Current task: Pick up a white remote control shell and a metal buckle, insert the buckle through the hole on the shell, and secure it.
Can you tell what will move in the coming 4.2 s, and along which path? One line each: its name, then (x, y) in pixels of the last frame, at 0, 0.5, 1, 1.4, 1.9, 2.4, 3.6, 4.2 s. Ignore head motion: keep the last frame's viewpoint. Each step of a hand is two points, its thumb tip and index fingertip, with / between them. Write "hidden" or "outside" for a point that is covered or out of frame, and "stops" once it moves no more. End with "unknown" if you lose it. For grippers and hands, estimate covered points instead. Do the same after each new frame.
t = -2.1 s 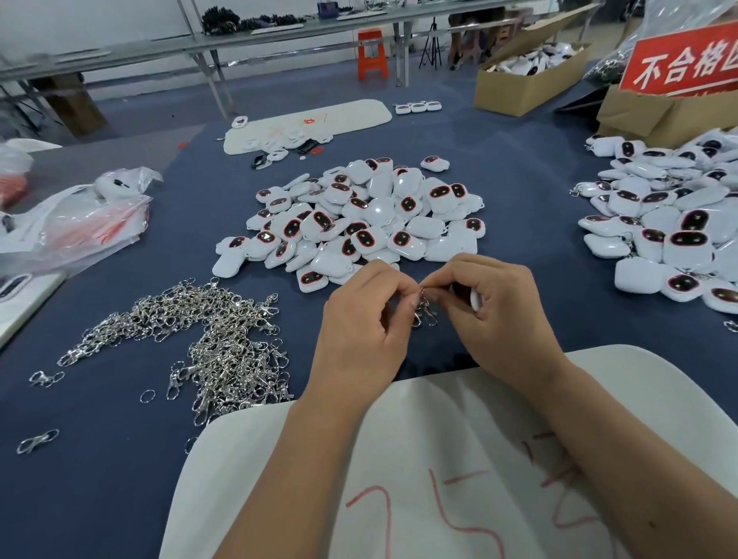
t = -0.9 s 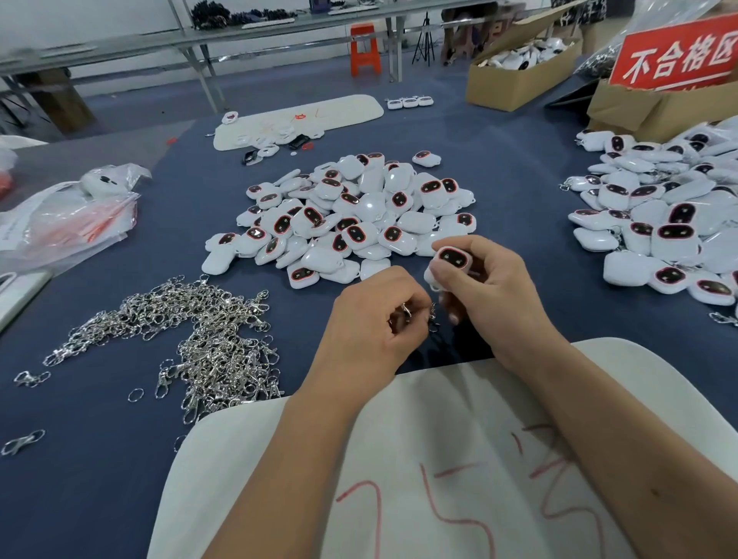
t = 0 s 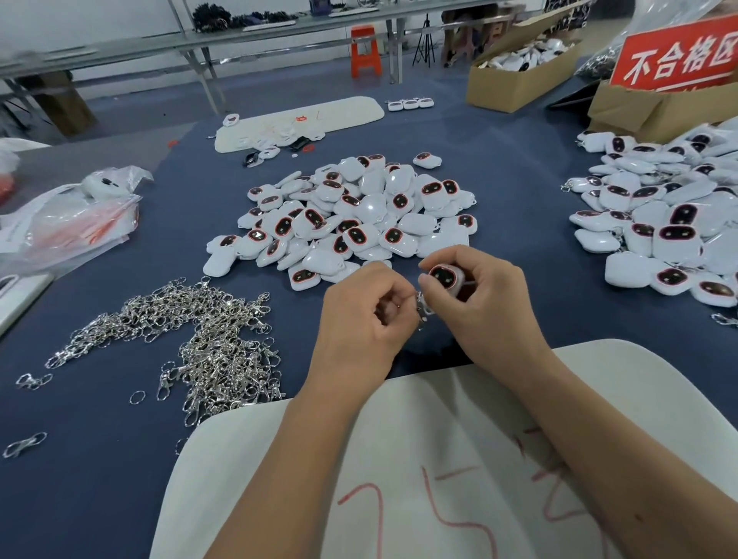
white remote control shell: (444, 280) (452, 276) (447, 278) (449, 276) (446, 275) (426, 279) (424, 283) (432, 264)
silver metal buckle: (416, 304) (412, 314) (413, 313) (405, 311) (416, 295) (403, 308) (403, 310) (401, 277)
left hand: (407, 303)/(409, 308) (417, 312)/(421, 315) (412, 313)/(417, 315) (417, 304)/(418, 308) (416, 291)/(418, 294) (397, 301)/(391, 314) (386, 293)/(395, 292) (398, 278)/(403, 270)
right hand: (428, 277)/(426, 276) (437, 265)/(438, 268) (434, 265)/(436, 270) (432, 264)/(443, 267) (434, 259)/(437, 265) (399, 290)/(421, 267) (402, 295)/(436, 276) (424, 264)/(434, 259)

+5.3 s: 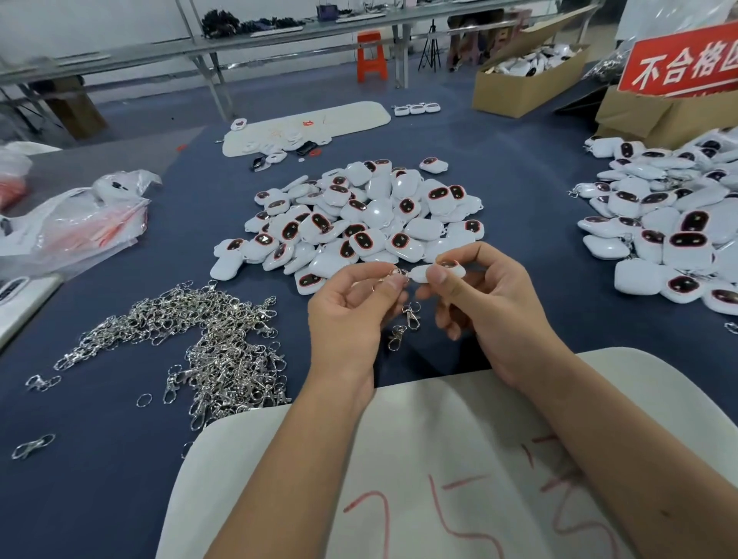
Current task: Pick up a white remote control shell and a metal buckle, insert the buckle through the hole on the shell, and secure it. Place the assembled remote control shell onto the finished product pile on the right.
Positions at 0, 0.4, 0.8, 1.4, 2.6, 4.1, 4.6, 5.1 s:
white remote control shell: (437, 272) (438, 278) (433, 272) (436, 267) (467, 261) (567, 200) stops
white remote control shell: hidden hidden hidden hidden hidden (386, 277) (407, 288) (428, 299)
silver metal buckle: (394, 275) (402, 291) (392, 283) (403, 276) (425, 280) hidden hidden hidden
left hand: (400, 281)/(395, 271) (403, 289)/(407, 290) (381, 280)/(385, 274) (397, 283)/(401, 277) (421, 290)/(425, 267) (385, 321)/(408, 286) (412, 311)/(399, 297) (431, 319)/(425, 297)
right hand: (432, 269)/(439, 269) (423, 274)/(443, 276) (426, 279)/(434, 259) (432, 272)/(434, 250) (466, 247)/(468, 253) (418, 326)/(399, 309) (433, 309)/(409, 294) (472, 281)/(443, 269)

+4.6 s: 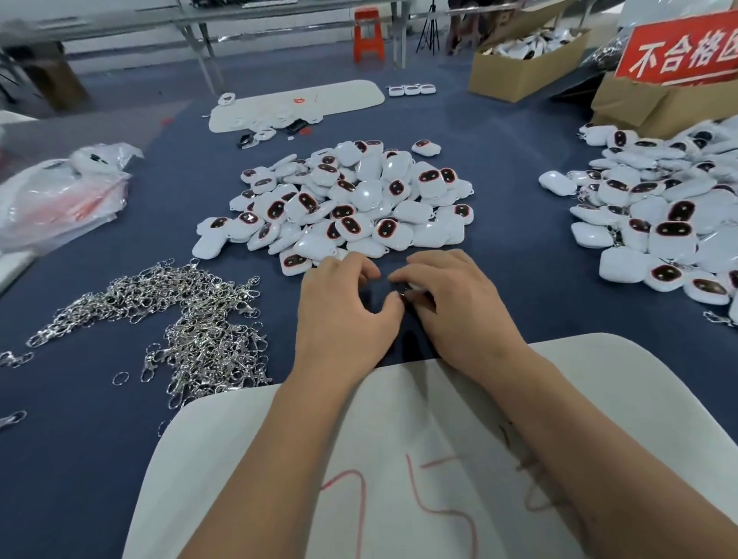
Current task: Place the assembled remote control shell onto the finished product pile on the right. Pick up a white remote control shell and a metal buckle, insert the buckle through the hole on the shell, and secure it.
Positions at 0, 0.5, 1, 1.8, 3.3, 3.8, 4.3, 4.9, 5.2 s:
white remote control shell: (392, 270) (413, 282) (434, 293) (449, 284) (454, 283) (453, 282) (453, 283) (447, 286) (444, 293)
silver metal buckle: (402, 296) (400, 302) (393, 295) (405, 290) (407, 294) (407, 290) (407, 289) (404, 282) (407, 280)
left hand: (397, 293)/(384, 280) (415, 302)/(411, 280) (383, 289)/(390, 290) (400, 285)/(404, 285) (398, 280)/(406, 284) (394, 276)/(404, 278) (395, 275)/(404, 278) stops
right hand: (419, 293)/(395, 277) (458, 265)/(430, 253) (404, 296)/(400, 293) (413, 280)/(403, 280) (410, 279)/(410, 279) (409, 274)/(414, 270) (410, 276)/(416, 270) (409, 265)/(406, 270) (412, 268)/(402, 274)

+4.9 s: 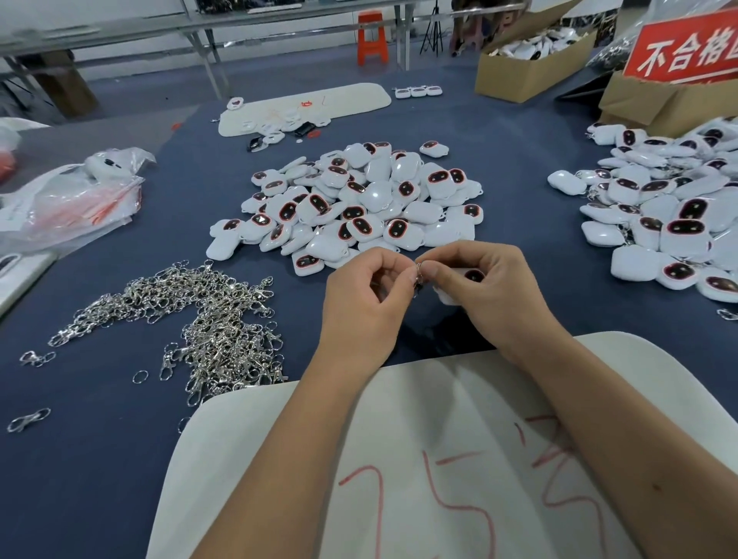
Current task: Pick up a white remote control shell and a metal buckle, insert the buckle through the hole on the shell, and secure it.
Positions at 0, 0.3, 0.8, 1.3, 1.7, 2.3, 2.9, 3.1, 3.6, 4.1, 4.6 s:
silver metal buckle: (417, 281) (421, 279) (420, 287) (420, 274) (424, 275) (422, 280) (426, 270) (423, 277) (426, 268) (418, 270) (422, 265)
right hand: (422, 264)/(419, 269) (425, 267)/(416, 273) (430, 274)/(420, 278) (425, 267)/(416, 276) (430, 269)/(424, 274) (429, 270)/(423, 276) (439, 274)/(428, 274) (440, 277)/(427, 277) (439, 258)/(433, 264) (436, 264)/(428, 269) (432, 259)/(420, 263)

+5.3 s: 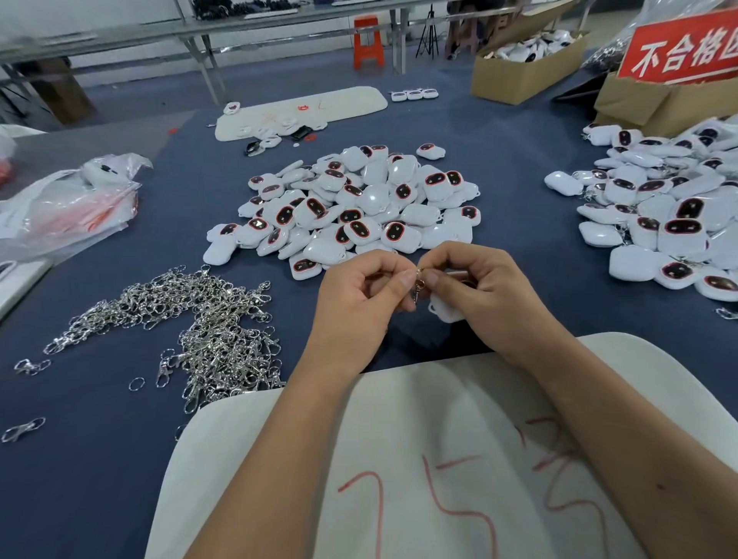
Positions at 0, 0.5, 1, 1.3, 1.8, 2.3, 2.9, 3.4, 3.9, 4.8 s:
white remote control shell: (452, 299) (450, 299) (453, 296) (456, 292) (449, 292) (453, 298) (458, 299) (460, 301) (454, 259) (454, 269)
silver metal buckle: (417, 285) (412, 291) (416, 293) (427, 282) (422, 280) (418, 278) (414, 272) (419, 272) (426, 288) (431, 302)
left hand: (405, 275)/(414, 280) (406, 278)/(414, 287) (399, 280)/(406, 287) (409, 268)/(417, 273) (408, 264)/(414, 272) (408, 271)/(411, 276) (402, 270)/(407, 274) (411, 275)/(414, 278) (417, 300)/(424, 300) (422, 300)/(432, 303)
right hand: (424, 275)/(420, 285) (422, 279)/(419, 290) (434, 272)/(426, 281) (434, 264)/(428, 274) (424, 264)/(422, 277) (422, 272)/(421, 276) (418, 280)/(414, 284) (420, 278)/(421, 288) (439, 263)/(451, 245) (449, 262)/(439, 248)

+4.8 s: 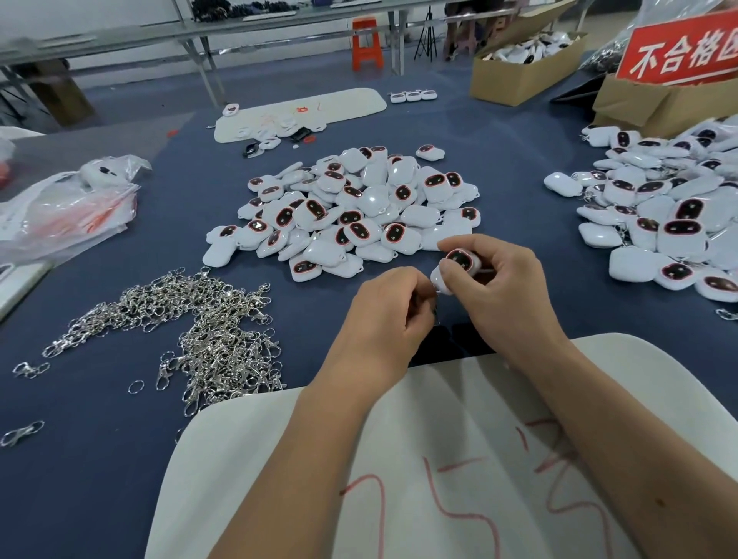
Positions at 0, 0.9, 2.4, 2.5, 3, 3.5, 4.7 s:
white remote control shell: (454, 271) (453, 273) (446, 256) (437, 255) (442, 262) (444, 250) (443, 250)
silver metal buckle: (431, 303) (431, 308) (412, 274) (401, 276) (412, 283) (407, 271) (400, 265)
left hand: (423, 302)/(433, 304) (418, 290)/(422, 300) (411, 266)/(405, 259) (400, 263)/(396, 257) (401, 280)/(416, 280) (405, 269)/(407, 264) (415, 272)/(410, 260)
right hand: (450, 263)/(439, 250) (446, 267)/(441, 263) (439, 245)/(437, 247) (428, 261)/(430, 247) (434, 252)/(436, 262) (441, 248)/(439, 245) (449, 244)/(436, 242)

